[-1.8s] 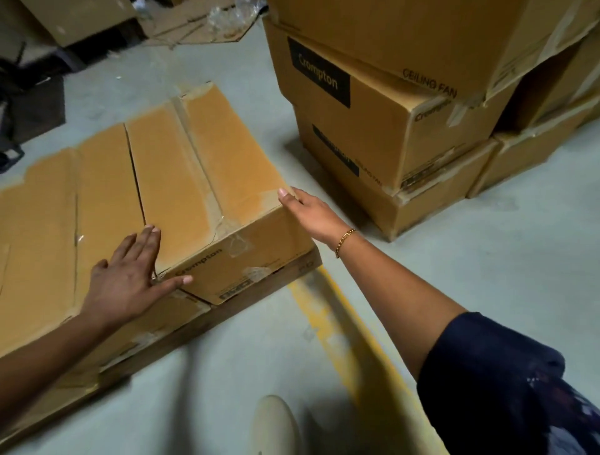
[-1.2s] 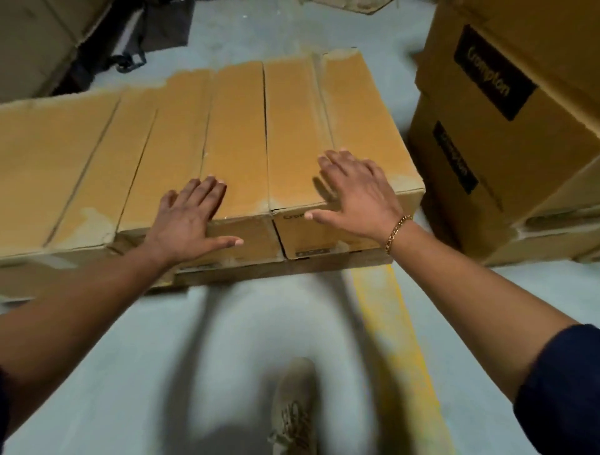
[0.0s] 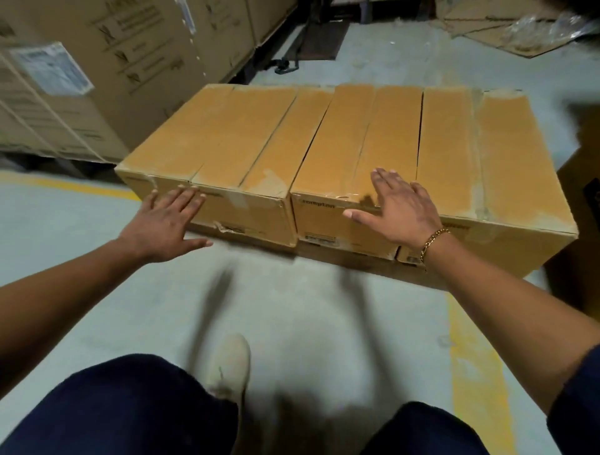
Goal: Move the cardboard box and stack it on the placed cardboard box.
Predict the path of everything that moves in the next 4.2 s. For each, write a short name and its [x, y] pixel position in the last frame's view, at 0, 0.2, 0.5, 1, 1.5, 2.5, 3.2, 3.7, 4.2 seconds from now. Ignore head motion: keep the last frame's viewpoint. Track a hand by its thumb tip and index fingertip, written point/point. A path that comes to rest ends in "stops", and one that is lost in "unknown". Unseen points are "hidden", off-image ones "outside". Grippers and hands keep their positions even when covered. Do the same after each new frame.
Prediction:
brown Crompton cardboard box: [187, 141] [187, 141] [187, 141] [187, 141] [187, 141] [178, 144] [177, 146] [195, 147] [192, 144]
brown Crompton cardboard box with a scuffed corner: [267, 150] [267, 150] [267, 150] [267, 150] [267, 150] [264, 147] [263, 146] [260, 146] [254, 143]
left hand: [215, 236]/[201, 192] [212, 215]/[192, 178] [219, 204]/[202, 171] [214, 190]/[197, 170] [214, 188]/[197, 171] [216, 186]/[198, 170] [205, 186]/[195, 166] [133, 178]/[113, 157] [137, 175]/[130, 162]
right hand: [346, 207]/[374, 169] [298, 202]/[327, 163] [264, 207]/[295, 163] [272, 200]/[297, 169] [274, 196]/[296, 170] [277, 193]/[297, 173] [268, 193]/[296, 169] [167, 181]/[197, 146] [167, 176]/[197, 153]

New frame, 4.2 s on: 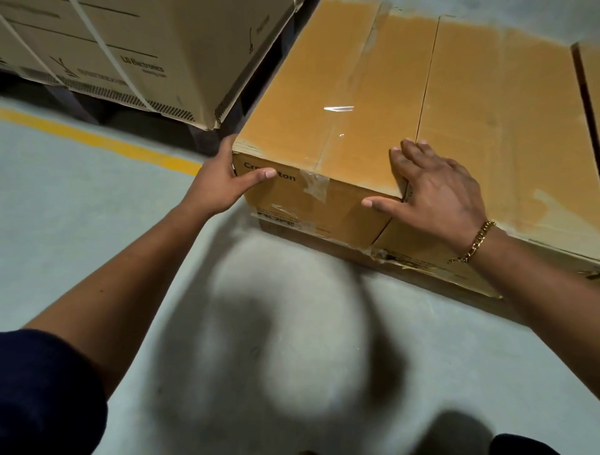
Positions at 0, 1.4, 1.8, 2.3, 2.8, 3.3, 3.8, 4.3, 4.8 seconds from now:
brown Crompton cardboard box: [337, 113] [344, 97] [341, 101] [341, 105] [342, 104] [338, 108] [343, 113] [346, 113] [333, 102]
left hand: [272, 169]/[244, 136] [410, 215]/[420, 148] [413, 216]/[421, 159] [406, 208]/[413, 167] [405, 204]/[415, 165] [285, 160]/[242, 86] [280, 170]/[260, 114] [278, 169]/[258, 113] [358, 185]/[340, 99]
right hand: [364, 194]/[394, 147] [433, 223]/[462, 163] [439, 222]/[462, 169] [438, 221]/[462, 169] [438, 217]/[462, 167] [382, 196]/[422, 134] [376, 190]/[402, 144] [376, 190]/[395, 147] [432, 209]/[467, 143]

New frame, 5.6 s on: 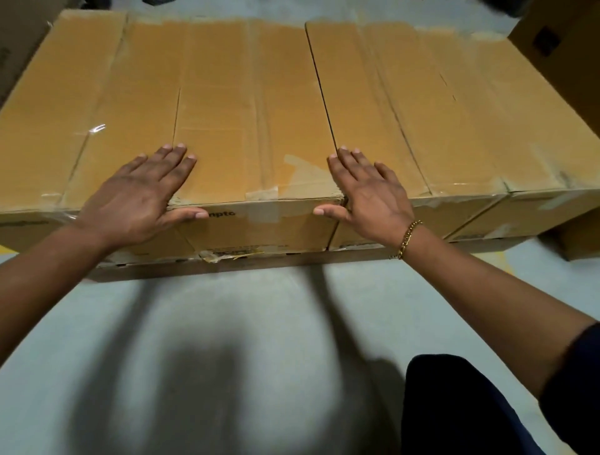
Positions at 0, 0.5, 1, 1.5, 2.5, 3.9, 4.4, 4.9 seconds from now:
right hand: [315, 204]/[334, 155] [322, 203]/[339, 157] outside unknown

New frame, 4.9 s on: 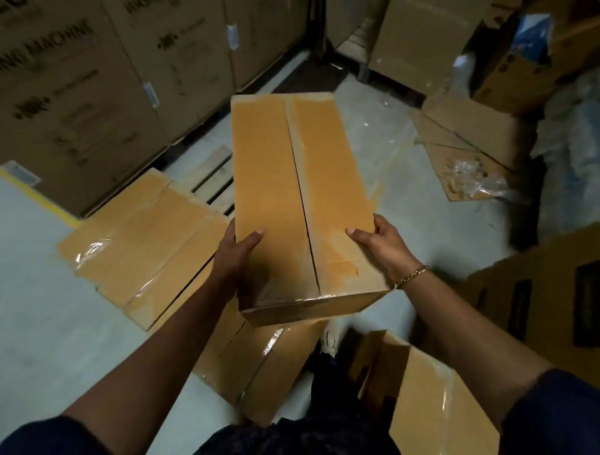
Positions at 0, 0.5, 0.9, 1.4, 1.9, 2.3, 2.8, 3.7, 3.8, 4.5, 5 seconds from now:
brown cardboard box with a taped centre seam: [304, 202] [261, 185] [252, 195] [284, 158] [287, 156] [310, 142] [344, 169] [362, 192] [360, 198] [349, 223] [350, 223]
left hand: [262, 228]/[249, 216] [242, 222]/[223, 216] [236, 235]/[213, 231] [292, 182]/[264, 190] [303, 181]/[276, 197] [339, 158]/[317, 177] [388, 171]/[375, 190] [394, 184]/[392, 200] [390, 191]/[387, 206] [372, 218]/[370, 231] [371, 225]/[369, 234]
right hand: [346, 229]/[354, 221] [316, 192]/[315, 181] [308, 200]/[306, 187] [333, 147]/[324, 139] [332, 138]/[325, 131] [341, 118]/[326, 114] [361, 133]/[346, 136] [361, 161]/[349, 168] [358, 170]/[348, 175] [343, 202]/[335, 207] [341, 205]/[334, 209]

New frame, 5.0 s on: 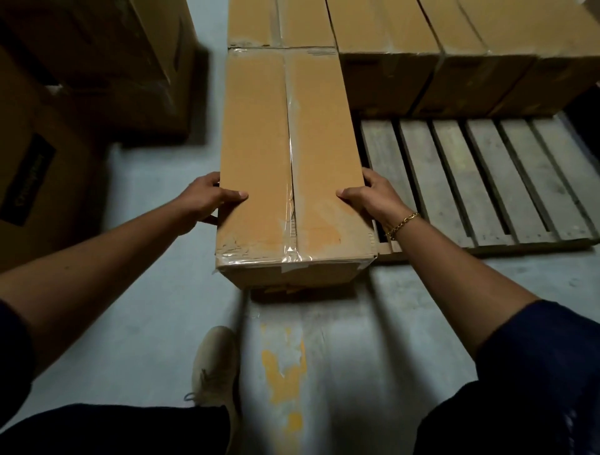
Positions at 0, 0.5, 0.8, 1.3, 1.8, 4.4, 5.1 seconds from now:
brown cardboard box with a taped centre seam: [292, 158] [292, 166] [292, 164] [293, 154] [293, 153] [298, 149] [288, 132]
left hand: [244, 192]/[238, 182] [248, 179]/[231, 175] [246, 174]/[231, 170] [249, 172]/[232, 167] [247, 171]/[233, 172] [237, 211]/[256, 217] outside/[121, 39]
right hand: [339, 193]/[345, 177] [343, 184]/[354, 173] [342, 177]/[350, 167] [338, 172]/[352, 167] [340, 171]/[354, 169] [349, 220]/[336, 225] outside/[380, 14]

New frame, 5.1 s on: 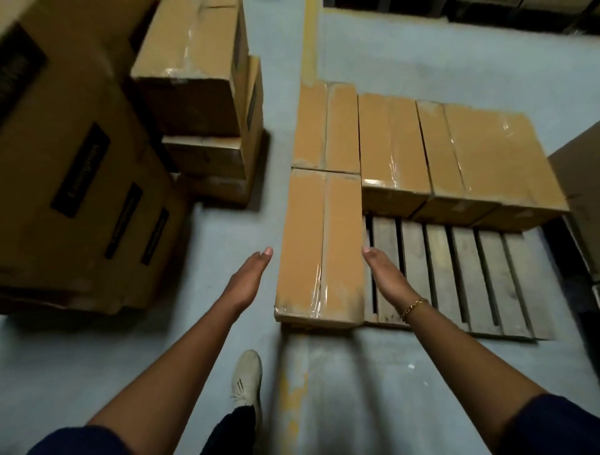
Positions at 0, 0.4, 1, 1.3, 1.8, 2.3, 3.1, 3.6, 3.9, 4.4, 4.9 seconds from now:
brown cardboard box with a slit top flap: [192, 56] [192, 56] [192, 56] [192, 56] [212, 83] [219, 88] [354, 109] [416, 212] [445, 263] [414, 292] [391, 286]
left hand: [270, 245]/[261, 247] [157, 143]/[174, 177] [135, 21]/[135, 43] [140, 0]/[136, 21] [153, 32]/[137, 48] [167, 38]/[159, 53] [337, 70]/[317, 86] [413, 209]/[373, 211] [442, 279]/[405, 274] [431, 331]/[405, 324] [390, 325]/[382, 320]
right hand: [363, 242]/[367, 245] [299, 98]/[314, 143] [233, 1]/[253, 33] outside/[236, 27] [212, 30]/[235, 50] [220, 40]/[235, 58] [420, 75]/[431, 89] [508, 222]/[503, 227] [544, 295]/[536, 295] [510, 337]/[502, 332] [454, 324]/[450, 318]

